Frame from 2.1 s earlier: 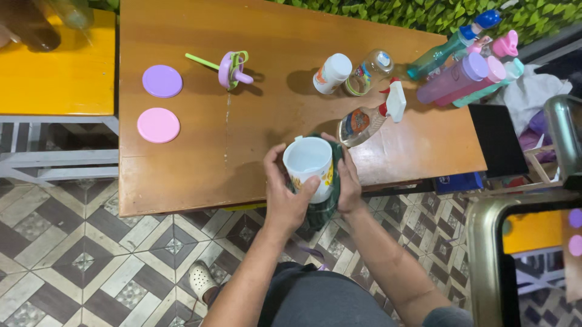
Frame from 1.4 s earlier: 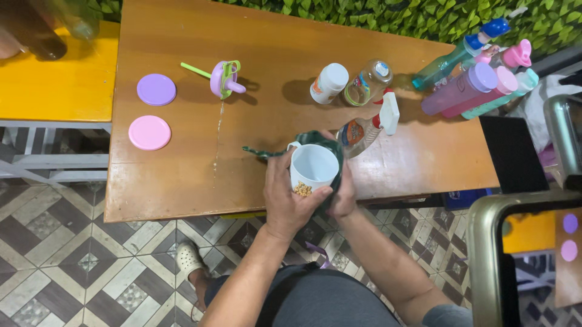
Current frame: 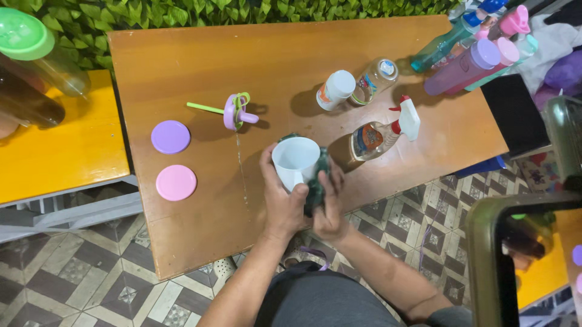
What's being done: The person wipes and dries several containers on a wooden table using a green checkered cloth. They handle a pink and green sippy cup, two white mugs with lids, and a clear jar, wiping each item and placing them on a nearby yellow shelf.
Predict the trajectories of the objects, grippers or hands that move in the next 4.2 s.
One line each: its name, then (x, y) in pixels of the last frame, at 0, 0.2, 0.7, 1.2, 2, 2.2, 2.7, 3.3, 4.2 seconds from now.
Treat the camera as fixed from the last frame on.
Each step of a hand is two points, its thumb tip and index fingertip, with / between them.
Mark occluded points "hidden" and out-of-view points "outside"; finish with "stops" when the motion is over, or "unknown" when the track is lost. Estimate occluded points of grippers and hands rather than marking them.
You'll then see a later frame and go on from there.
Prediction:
white mug with yellow cartoon: (296, 166) (318, 162) (306, 161) (269, 166) (275, 170) (291, 175) (327, 162) (332, 186) (285, 203)
green checkered cloth: (317, 178) (335, 172) (329, 174) (294, 182) (278, 208) (307, 180) (322, 196) (355, 168) (314, 200)
left hand: (309, 183)/(276, 143) (310, 170)/(290, 144) (305, 166)/(289, 142) (273, 170)/(254, 151) (282, 178)/(261, 153) (301, 181)/(277, 153) (341, 167)/(304, 140) (327, 173)/(328, 166) (307, 200)/(257, 182)
right hand: (318, 199)/(323, 168) (346, 164)/(343, 136) (333, 188)/(339, 150) (296, 184)/(303, 147) (291, 179)/(301, 147) (321, 170)/(319, 142) (342, 185)/(356, 149) (364, 197)/(346, 177) (318, 190)/(318, 167)

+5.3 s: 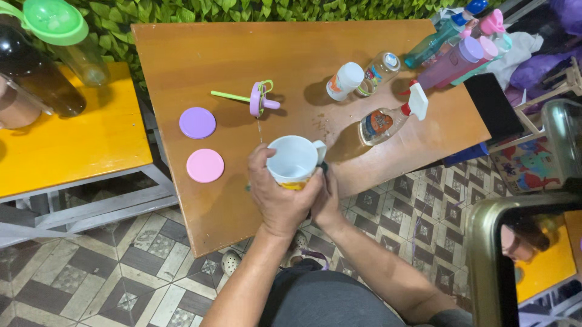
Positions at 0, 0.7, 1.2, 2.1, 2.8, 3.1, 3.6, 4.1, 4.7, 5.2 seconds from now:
white mug with yellow cartoon: (294, 164) (324, 169) (326, 159) (312, 160) (307, 186) (325, 185) (377, 175) (371, 192) (321, 187) (289, 187)
green checkered cloth: (321, 171) (334, 151) (334, 145) (321, 130) (322, 168) (337, 170) (373, 161) (338, 162) (350, 179) (311, 206)
left hand: (317, 172)/(270, 148) (334, 187)/(305, 148) (341, 173)/(304, 142) (325, 175)/(296, 150) (312, 175)/(284, 149) (333, 180)/(296, 153) (402, 188)/(357, 156) (383, 186)/(352, 170) (262, 176)/(290, 174) (240, 174)/(264, 174)
right hand: (313, 172)/(310, 157) (350, 156)/(340, 142) (356, 137)/(331, 129) (339, 153)/(338, 123) (335, 205)/(340, 157) (353, 166)/(325, 154) (387, 179)/(380, 153) (370, 174)/(354, 159) (365, 196)/(361, 170) (327, 192)/(319, 167)

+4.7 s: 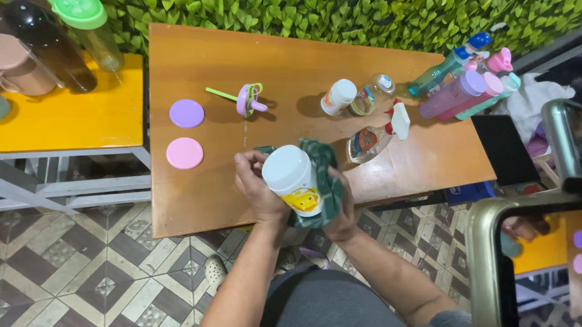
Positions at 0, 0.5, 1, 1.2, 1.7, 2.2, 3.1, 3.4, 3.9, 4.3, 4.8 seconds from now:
white mug with yellow cartoon: (294, 180) (262, 174) (255, 176) (270, 188) (288, 183) (299, 170) (280, 163) (258, 151) (271, 143) (275, 148) (297, 147)
green checkered cloth: (325, 178) (293, 204) (285, 183) (303, 185) (306, 175) (318, 185) (306, 185) (304, 157) (327, 149) stops
round pink lid: (185, 153) (185, 153) (185, 153) (185, 153) (185, 153) (185, 153) (185, 153) (185, 153) (185, 153) (215, 142) (267, 138)
left hand: (239, 160)/(267, 164) (217, 153)/(243, 160) (224, 150)/(241, 166) (246, 164)/(251, 178) (269, 159)/(273, 167) (262, 147)/(281, 157) (229, 144)/(253, 155) (238, 143)/(239, 135) (222, 142)/(214, 121) (228, 152)/(211, 125) (284, 161)/(268, 124)
right hand: (331, 191)/(330, 165) (299, 186)/(297, 163) (266, 205)/(267, 185) (290, 165)/(281, 151) (303, 155)/(292, 139) (325, 175)/(319, 149) (309, 180)/(308, 158) (295, 149)/(310, 110) (274, 144)/(282, 123) (290, 141)/(286, 132) (305, 145)/(304, 131)

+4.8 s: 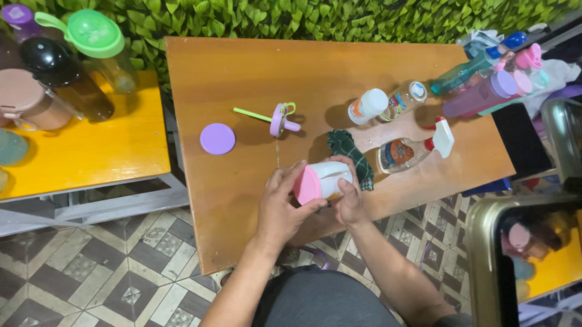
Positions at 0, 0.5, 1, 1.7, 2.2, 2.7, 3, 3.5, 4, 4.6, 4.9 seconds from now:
white mug with yellow cartoon: (329, 180) (324, 183) (311, 170) (300, 176) (316, 176) (312, 183) (285, 189) (238, 210) (161, 237) (97, 182) (87, 169)
round pink lid: (307, 185) (307, 188) (256, 182) (237, 190) stops
round purple lid: (217, 139) (217, 139) (217, 139) (222, 143) (292, 175) (295, 179) (272, 193) (242, 228) (170, 254) (83, 179) (74, 163)
left hand: (324, 204)/(303, 163) (329, 206)/(305, 162) (270, 192)/(250, 164) (235, 157)/(221, 126) (306, 191)/(291, 152) (288, 181)/(286, 158) (273, 200)/(266, 173) (240, 237)/(217, 191) (151, 252)/(116, 222) outside/(20, 223) outside
right hand: (340, 181)/(333, 161) (342, 181)/(323, 166) (337, 169)/(323, 159) (323, 173)/(313, 162) (327, 176)/(321, 159) (332, 176)/(311, 157) (303, 200)/(299, 154) (256, 234)/(260, 170) (203, 243)/(200, 236) (112, 187)/(115, 191) (97, 174)/(99, 179)

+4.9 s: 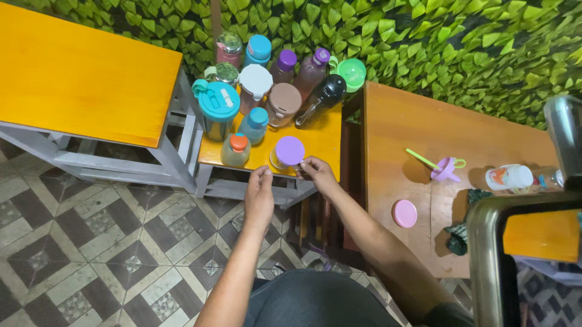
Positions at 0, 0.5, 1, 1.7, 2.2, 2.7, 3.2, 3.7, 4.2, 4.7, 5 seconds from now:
white mug with yellow cartoon: (285, 157) (274, 151) stops
round purple lid: (290, 151) (276, 145) stops
white mug with orange cartoon: (508, 177) (508, 177) (508, 177) (497, 170) (509, 197) (488, 213) (509, 224) (523, 228) (506, 235) (478, 235) (474, 236)
clear spray bottle with white and red trigger: (541, 217) (541, 217) (541, 217) (541, 217) (541, 217) (541, 217) (555, 227) outside outside outside outside
left hand: (267, 172)/(268, 169) (314, 168)/(313, 166) (450, 205)/(449, 202) (484, 208)/(482, 206) (503, 220)/(491, 193) (506, 210)/(485, 192) (522, 209)/(511, 203) (538, 213)/(524, 206) (515, 221)/(503, 212) (486, 221)/(473, 212) (483, 221)/(471, 213)
right hand: (303, 163)/(300, 167) (330, 172)/(331, 162) (498, 208)/(508, 202) (487, 182)/(518, 166) (543, 210)/(533, 197) (558, 240)/(569, 236) (563, 218)/(568, 204) outside (576, 228)/outside (575, 246)/(570, 243) (487, 228)/(481, 231)

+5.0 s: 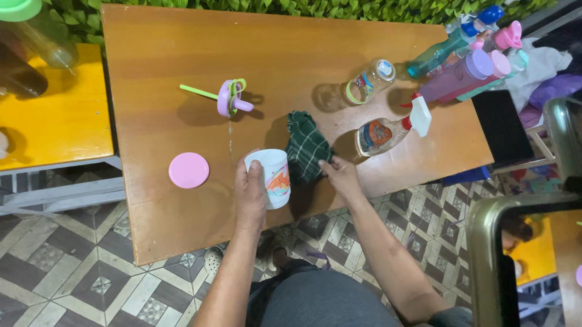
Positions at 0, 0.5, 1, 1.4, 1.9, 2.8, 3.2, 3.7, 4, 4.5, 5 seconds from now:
green checkered cloth: (307, 148) (296, 156) (297, 180) (303, 179) (306, 183) (304, 166) (337, 167) (373, 169) (335, 150) (285, 155) (275, 164)
white mug with orange cartoon: (269, 179) (277, 181) (268, 181) (274, 179) (276, 182) (271, 183) (320, 166) (364, 152) (348, 175) (320, 184) (295, 211)
left hand: (255, 161)/(259, 152) (278, 174)/(262, 154) (261, 185)/(253, 156) (273, 190)/(261, 156) (278, 193)/(264, 154) (275, 193)/(260, 153) (322, 186)/(293, 138) (358, 169)/(334, 127) (328, 147)/(335, 140) (343, 199)/(309, 150) (317, 224)/(294, 171)
right hand: (321, 159)/(321, 165) (291, 180)/(282, 167) (296, 204)/(288, 181) (303, 204)/(294, 187) (301, 215)/(287, 193) (298, 199)/(281, 187) (330, 195)/(320, 171) (360, 181)/(348, 155) (364, 157)/(352, 141) (320, 179)/(316, 162) (303, 202)/(302, 178)

